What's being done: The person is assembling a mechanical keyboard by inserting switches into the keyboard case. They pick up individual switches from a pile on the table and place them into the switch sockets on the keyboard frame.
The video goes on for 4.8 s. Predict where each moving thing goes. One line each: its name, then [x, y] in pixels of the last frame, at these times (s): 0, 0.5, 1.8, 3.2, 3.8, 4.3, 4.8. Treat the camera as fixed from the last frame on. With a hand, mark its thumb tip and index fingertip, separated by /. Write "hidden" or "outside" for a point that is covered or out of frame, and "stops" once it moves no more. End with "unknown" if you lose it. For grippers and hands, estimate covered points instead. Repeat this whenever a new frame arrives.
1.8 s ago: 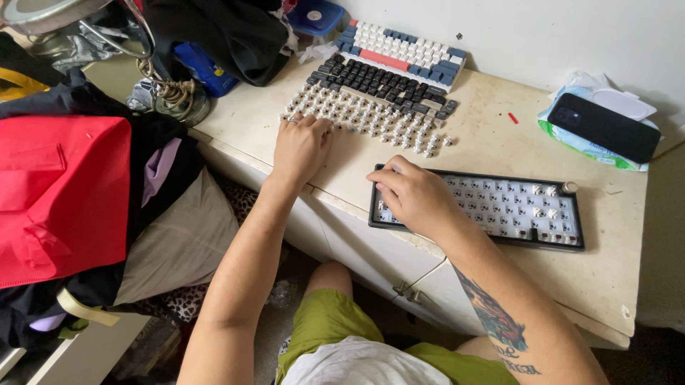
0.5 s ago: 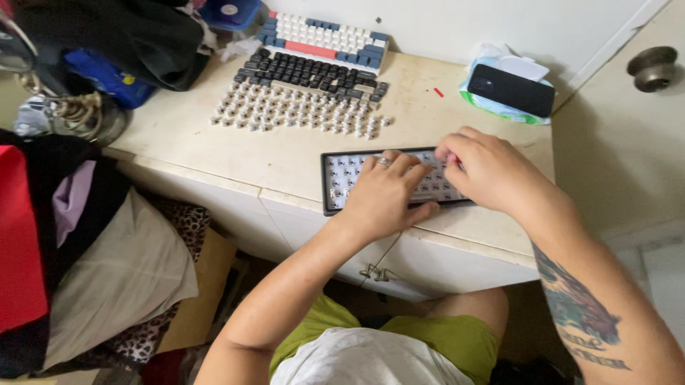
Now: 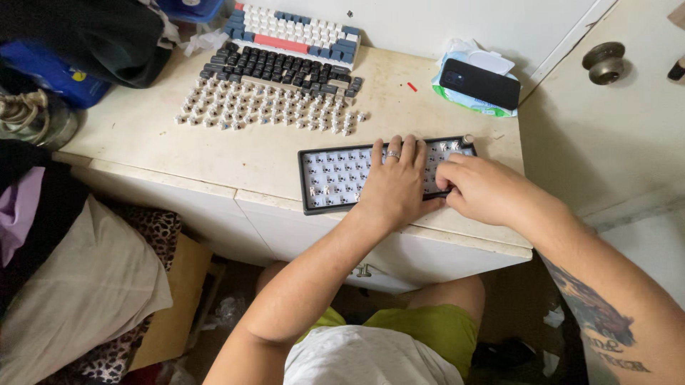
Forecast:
black keyboard case: [390, 174] [390, 178] [370, 184] stops
left hand: [442, 204]/[419, 140] [445, 208]/[413, 136] [419, 216]/[395, 142] [418, 218]/[396, 143] [418, 219]/[394, 144] [418, 219]/[395, 143] [412, 217]/[395, 146]
right hand: [453, 192]/[448, 185] [460, 194]/[454, 186] [432, 202]/[429, 193] [437, 208]/[434, 200] [440, 207]/[430, 197] [437, 200]/[433, 197] [433, 213]/[432, 205]

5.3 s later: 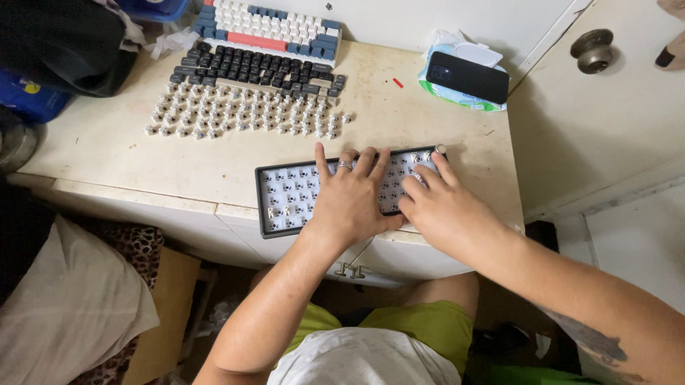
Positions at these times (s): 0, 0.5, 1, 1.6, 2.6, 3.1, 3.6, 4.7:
black keyboard case: [355, 191] [356, 190] [356, 189] [357, 188] [356, 187] [369, 191] [397, 203] [397, 203]
red switch puller: hidden hidden hidden hidden hidden [413, 171] [344, 167] [317, 172]
white keyboard switch: hidden hidden hidden hidden hidden [401, 171] [320, 169] hidden
left hand: [403, 223]/[381, 147] [407, 222]/[382, 147] [406, 222]/[382, 146] [410, 221]/[382, 146] [410, 221]/[383, 144] [392, 190]/[387, 152] [319, 176]/[310, 165] [269, 160]/[251, 142]
right hand: [417, 216]/[417, 204] [420, 212]/[418, 203] [419, 214]/[422, 206] [423, 209]/[420, 203] [423, 199]/[423, 200] [412, 177]/[406, 169] [332, 175]/[326, 162] [311, 174]/[311, 170]

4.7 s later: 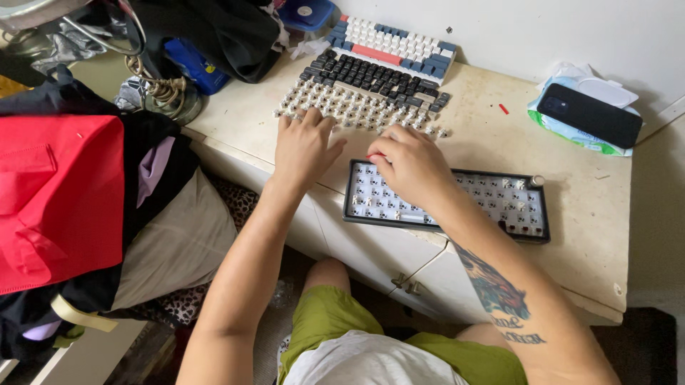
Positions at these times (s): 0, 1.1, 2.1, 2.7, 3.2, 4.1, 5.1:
black keyboard case: [446, 201] [420, 184] stops
red switch puller: [378, 158] [499, 197] hidden hidden [500, 195] hidden hidden
left hand: [343, 144]/[332, 128] [480, 226]/[467, 159] [478, 225]/[468, 158] [469, 218]/[471, 195] [470, 219]/[468, 169] [476, 223]/[476, 160] [475, 228]/[471, 159]
right hand: [372, 159]/[373, 156] [500, 217]/[495, 211] [496, 213]/[496, 208] [497, 209]/[499, 207] [499, 215]/[497, 210] [494, 213]/[493, 209] [499, 209]/[494, 211]

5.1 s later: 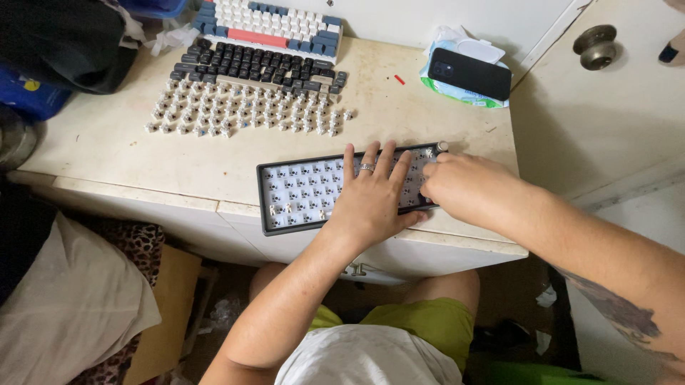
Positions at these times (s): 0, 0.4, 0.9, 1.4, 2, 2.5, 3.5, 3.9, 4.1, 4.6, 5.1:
right hand: [442, 196]/[436, 198] [443, 197]/[434, 196] [449, 199]/[435, 194] [448, 199]/[444, 195] [437, 196]/[434, 197] [435, 197]/[435, 197] [435, 198]/[437, 198] [439, 199]/[433, 199] [440, 199]/[433, 198] [438, 197]/[430, 197] [439, 180]/[432, 173]

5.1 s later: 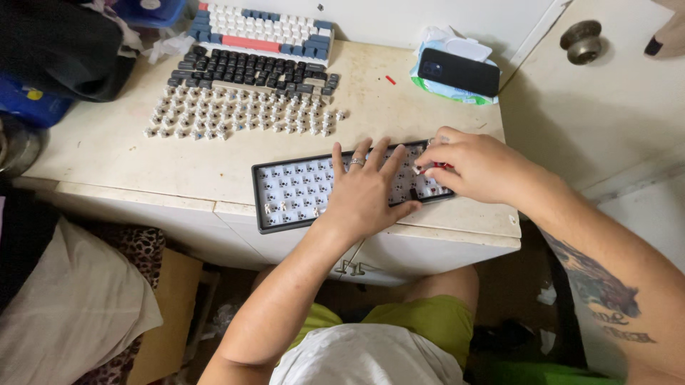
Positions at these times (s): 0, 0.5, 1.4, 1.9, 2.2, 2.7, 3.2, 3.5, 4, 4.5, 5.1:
black keyboard case: [351, 185] [373, 190] [373, 190] [373, 190] [373, 190] [373, 190] [365, 184] [352, 182] stops
red switch puller: [437, 167] [393, 163] [306, 156] [305, 158] [307, 159] [308, 157] [420, 150] hidden hidden hidden [440, 173]
white keyboard switch: [417, 168] [362, 161] [282, 146] [243, 138] stops
left hand: [416, 208]/[399, 147] [371, 174]/[362, 162] [245, 145]/[240, 142] [241, 141]/[223, 138] [233, 140]/[225, 141] [234, 145]/[234, 126] [405, 214]/[385, 156] [442, 210]/[409, 138] stops
right hand: [429, 175]/[423, 168] [380, 173]/[373, 159] [296, 165]/[295, 158] [296, 169]/[294, 161] [297, 168]/[295, 160] [299, 165]/[299, 160] [420, 151]/[425, 145] [454, 183]/[453, 180] [454, 193]/[446, 188] [451, 193]/[445, 185] [444, 192]/[441, 189]

